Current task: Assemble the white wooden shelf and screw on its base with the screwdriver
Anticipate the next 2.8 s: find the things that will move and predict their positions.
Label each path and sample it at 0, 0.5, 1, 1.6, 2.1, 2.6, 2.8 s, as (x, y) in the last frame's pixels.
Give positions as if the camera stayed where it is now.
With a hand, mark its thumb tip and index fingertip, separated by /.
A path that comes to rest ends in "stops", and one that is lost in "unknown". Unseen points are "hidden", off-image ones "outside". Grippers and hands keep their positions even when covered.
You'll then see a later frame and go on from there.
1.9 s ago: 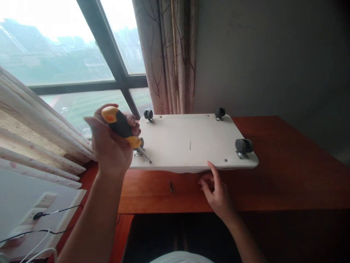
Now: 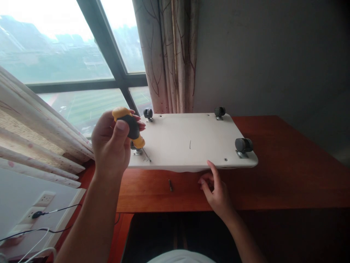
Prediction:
yellow and black screwdriver: (133, 130) (129, 133) (128, 127) (110, 125) (127, 90) (136, 84) (139, 83)
small dark screw: (170, 186) (170, 186) (170, 186) (165, 142) (162, 116) (160, 116) (159, 114)
left hand: (119, 121)/(127, 115) (101, 123)/(132, 118) (113, 117)/(130, 112) (102, 116)/(110, 107) (135, 86)/(125, 79) (142, 79)/(134, 76) (146, 78)/(138, 75)
right hand: (204, 182)/(207, 162) (203, 182)/(208, 161) (188, 189)/(178, 183) (169, 192)/(165, 197) (162, 114)/(161, 115) (159, 115)/(158, 115) (160, 113)/(159, 111)

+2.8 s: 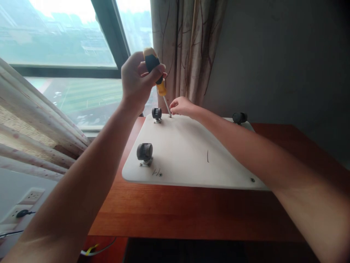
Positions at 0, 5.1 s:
yellow and black screwdriver: (157, 75) (168, 81)
left hand: (168, 69)/(156, 64) (174, 73)/(171, 67)
right hand: (171, 114)/(170, 111) (261, 139)/(258, 137)

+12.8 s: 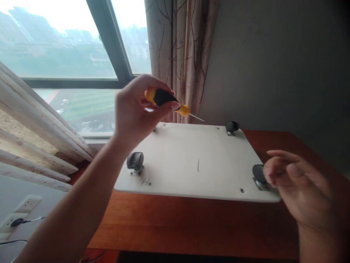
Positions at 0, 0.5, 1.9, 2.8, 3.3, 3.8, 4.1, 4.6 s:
yellow and black screwdriver: (171, 102) (274, 223) (272, 202) (277, 212) (277, 212) (277, 212) hidden hidden
white wooden shelf with casters: (196, 159) (196, 159) (196, 159) (193, 159) (191, 148) (194, 161) (192, 166) (190, 165)
left hand: (178, 105)/(169, 93) outside/(256, 229) (119, 210)/(123, 196) (136, 147)/(137, 152) (117, 143)/(119, 141) (112, 158)/(116, 152) (127, 167)/(130, 160) (132, 167)/(134, 157)
right hand: (287, 166)/(270, 156) (283, 222)/(265, 199) (264, 184)/(259, 177) (251, 156)/(246, 156) (268, 158)/(261, 150) (276, 165)/(262, 156) (263, 165)/(249, 157) (256, 164)/(245, 150)

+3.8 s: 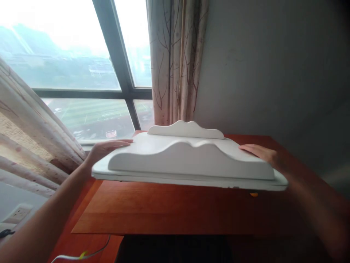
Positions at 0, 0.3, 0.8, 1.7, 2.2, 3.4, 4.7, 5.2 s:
yellow and black screwdriver: (254, 194) hidden hidden (256, 165) (218, 157) (258, 141) stops
white wooden shelf with casters: (188, 155) (187, 161) (185, 161) (185, 162) (185, 162) (202, 151) (244, 148) (243, 146)
left hand: (124, 152)/(125, 149) (134, 160)/(136, 156) (137, 161)/(138, 155) (131, 171)/(130, 163) (130, 170)/(131, 163) (151, 159)/(150, 151) (205, 150)/(202, 143) (201, 156)/(200, 149)
right hand: (249, 156)/(241, 151) (242, 158)/(232, 153) (239, 160)/(231, 149) (252, 163)/(251, 155) (219, 161)/(210, 152) (252, 164)/(251, 160) unknown

